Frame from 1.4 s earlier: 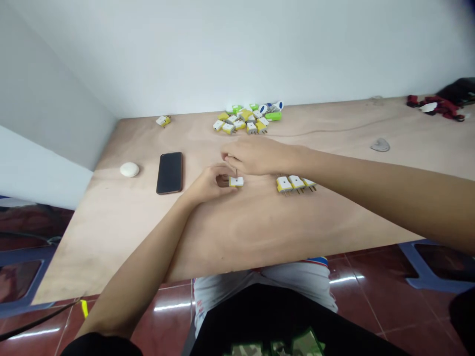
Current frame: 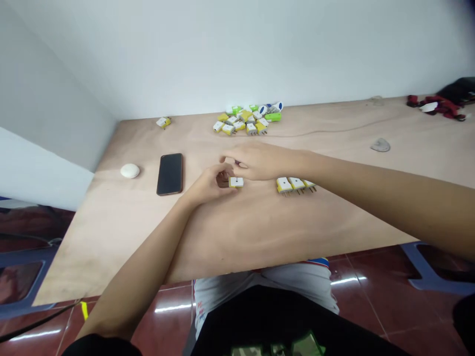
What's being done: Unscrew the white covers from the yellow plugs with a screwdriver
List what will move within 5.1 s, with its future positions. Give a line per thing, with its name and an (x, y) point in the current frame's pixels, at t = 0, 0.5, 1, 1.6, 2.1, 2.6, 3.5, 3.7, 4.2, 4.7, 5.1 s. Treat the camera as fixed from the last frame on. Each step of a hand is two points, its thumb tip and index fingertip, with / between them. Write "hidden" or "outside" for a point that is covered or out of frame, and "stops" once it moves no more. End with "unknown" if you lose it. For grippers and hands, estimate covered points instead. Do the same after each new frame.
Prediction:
yellow plug body: (235, 184) (235, 182) (236, 182) (236, 180) (232, 193) (233, 215) (256, 192) (254, 188) (252, 183) stops
white plug cover: (237, 182) (235, 181) (236, 181) (233, 180) (228, 191) (223, 178) stops
small purple-handled screwdriver: (237, 165) (236, 173) (237, 173) hidden hidden hidden (269, 167) (266, 174) (259, 172) (259, 173) hidden
left hand: (239, 192)/(237, 175) (240, 192)/(236, 177) (239, 192)/(234, 178) (236, 190)/(232, 176) (236, 203)/(228, 185) (231, 223)/(223, 212) (254, 207)/(254, 195) (252, 204)/(251, 194) (250, 203)/(251, 194) (250, 203)/(250, 194) (243, 189)/(244, 180)
right hand: (233, 166)/(228, 170) (231, 163)/(223, 166) (230, 161)/(222, 162) (232, 154)/(222, 160) (233, 195)/(230, 189) (229, 176)/(223, 179) (272, 134)/(256, 146) (266, 144)/(257, 169) (261, 147)/(256, 170) (259, 149)/(256, 172) (256, 154)/(257, 179)

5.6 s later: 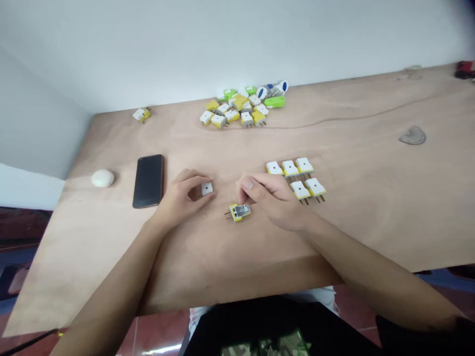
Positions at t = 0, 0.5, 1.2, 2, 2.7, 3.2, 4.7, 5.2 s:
yellow plug body: (240, 212) (240, 212) (237, 218) (237, 221) (238, 223) (238, 221) (235, 220) (231, 224)
small purple-handled screwdriver: hidden hidden (249, 200) (249, 190) (244, 201) hidden (246, 198) hidden
left hand: (215, 192)/(215, 182) (223, 201)/(223, 188) (239, 221)/(239, 210) (237, 220)/(242, 209) (237, 220)/(241, 208) (237, 219)/(240, 209) (238, 219)/(240, 206) (237, 217)/(238, 211)
right hand: (241, 180)/(244, 207) (245, 176)/(246, 204) (243, 182)/(255, 194) (255, 194)/(248, 199) (241, 200)/(239, 201) (239, 196)/(234, 198) (249, 202)/(251, 207) unknown

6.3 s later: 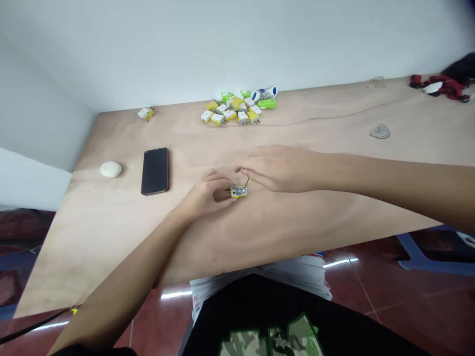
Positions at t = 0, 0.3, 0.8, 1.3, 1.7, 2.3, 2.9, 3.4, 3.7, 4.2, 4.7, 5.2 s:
yellow plug body: (238, 191) (239, 190) (239, 191) (239, 191) (239, 191) (237, 195) (236, 196) (236, 195) (236, 195) (236, 196) (225, 196) (228, 194)
small purple-handled screwdriver: (247, 180) (247, 183) (247, 183) (247, 185) (249, 186) (246, 187) (245, 186) (247, 180) (248, 180) (247, 181) (265, 170) (255, 198)
left hand: (236, 198)/(241, 187) (236, 198)/(241, 187) (236, 198)/(242, 187) (237, 198)/(241, 187) (238, 199)/(240, 189) (238, 201)/(241, 190) (236, 200)/(241, 188) (237, 201)/(240, 189) (236, 200)/(240, 189) (236, 201)/(241, 189) (222, 200)/(239, 189) (227, 205)/(237, 189)
right hand: (244, 174)/(240, 180) (245, 178)/(240, 182) (245, 178)/(240, 181) (247, 178)/(249, 182) (258, 180)/(266, 188) (252, 181)/(247, 190) (240, 184)/(239, 187) (243, 186)/(241, 192) (244, 186)/(244, 192) (244, 187)/(237, 193) (249, 177)/(261, 183) (255, 197)/(252, 202)

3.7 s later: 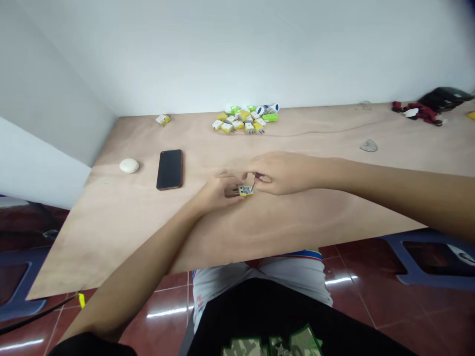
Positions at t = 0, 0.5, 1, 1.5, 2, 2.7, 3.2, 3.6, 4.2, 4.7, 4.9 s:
small purple-handled screwdriver: (257, 176) (256, 176) (273, 167) (262, 194) (253, 202) (251, 203) (259, 184) (253, 176) (255, 182) (249, 190) (253, 187)
left hand: (244, 197)/(248, 187) (244, 197)/(248, 187) (231, 196)/(247, 186) (235, 200)/(245, 186) (244, 203)/(252, 187) (240, 206)/(253, 191) (240, 210)/(248, 196) (245, 187)/(246, 180) (248, 183)/(247, 187) (248, 190)/(248, 191) (245, 188)/(252, 184)
right hand: (254, 181)/(253, 187) (254, 182)/(247, 187) (259, 172)/(269, 178) (262, 192)/(259, 197) (255, 202)/(251, 204) (255, 199)/(249, 203) (261, 184)/(256, 189) (256, 177)/(253, 183) (255, 182)/(256, 186) (253, 189)/(250, 192) (254, 187)/(247, 190)

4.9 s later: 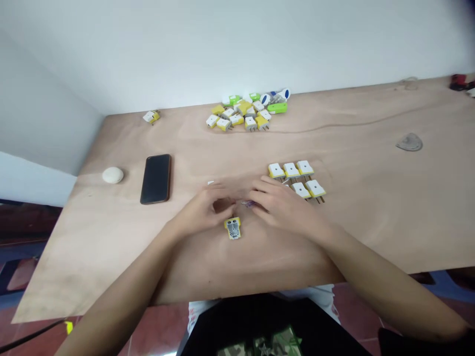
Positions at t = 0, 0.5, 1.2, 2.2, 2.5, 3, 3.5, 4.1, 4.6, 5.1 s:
yellow plug body: (233, 227) (233, 227) (233, 227) (233, 227) (233, 227) (233, 227) (233, 227) (241, 227) (254, 182) (250, 184)
small purple-handled screwdriver: (250, 204) (249, 212) (250, 214) (264, 202) (257, 208) (252, 215) (251, 216) (270, 194) (275, 185) (260, 193)
tiny white fuse: (242, 202) hidden hidden (236, 191) (232, 187) stops
left hand: (239, 207)/(247, 203) (243, 209)/(238, 209) (229, 206)/(245, 210) (230, 191)/(234, 196) (229, 188)/(229, 194) (227, 188)/(231, 189) (233, 201)/(237, 200) (238, 227)/(246, 217) (249, 191)/(255, 177) (230, 190)/(233, 191)
right hand: (251, 205)/(243, 207) (248, 207)/(248, 212) (251, 203)/(251, 213) (260, 196)/(252, 198) (255, 203)/(255, 209) (249, 207)/(250, 212) (249, 209)/(244, 213) (268, 187)/(251, 182) (273, 178)/(260, 177) (254, 189)/(245, 185)

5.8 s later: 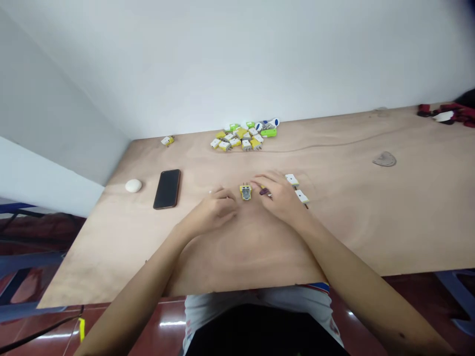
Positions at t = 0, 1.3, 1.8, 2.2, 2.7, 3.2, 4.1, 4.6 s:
small purple-handled screwdriver: (265, 192) (286, 216) (288, 243) (287, 243) (288, 253) (288, 257) (253, 191) (242, 213)
yellow plug with white cover: hidden (273, 200) (271, 220) (269, 221) (263, 231) (261, 237) (242, 237) (241, 235)
left hand: (235, 211)/(240, 214) (236, 203)/(239, 204) (243, 219)/(247, 220) (244, 222)/(249, 224) (244, 216)/(248, 219) (236, 217)/(241, 222) (245, 245)/(243, 237) (241, 241)/(232, 238)
right hand: (256, 186)/(249, 188) (278, 209)/(271, 203) (276, 232)/(270, 222) (276, 231)/(267, 222) (274, 238)/(261, 232) (275, 243)/(259, 239) (266, 156)/(254, 189) (237, 193)/(249, 217)

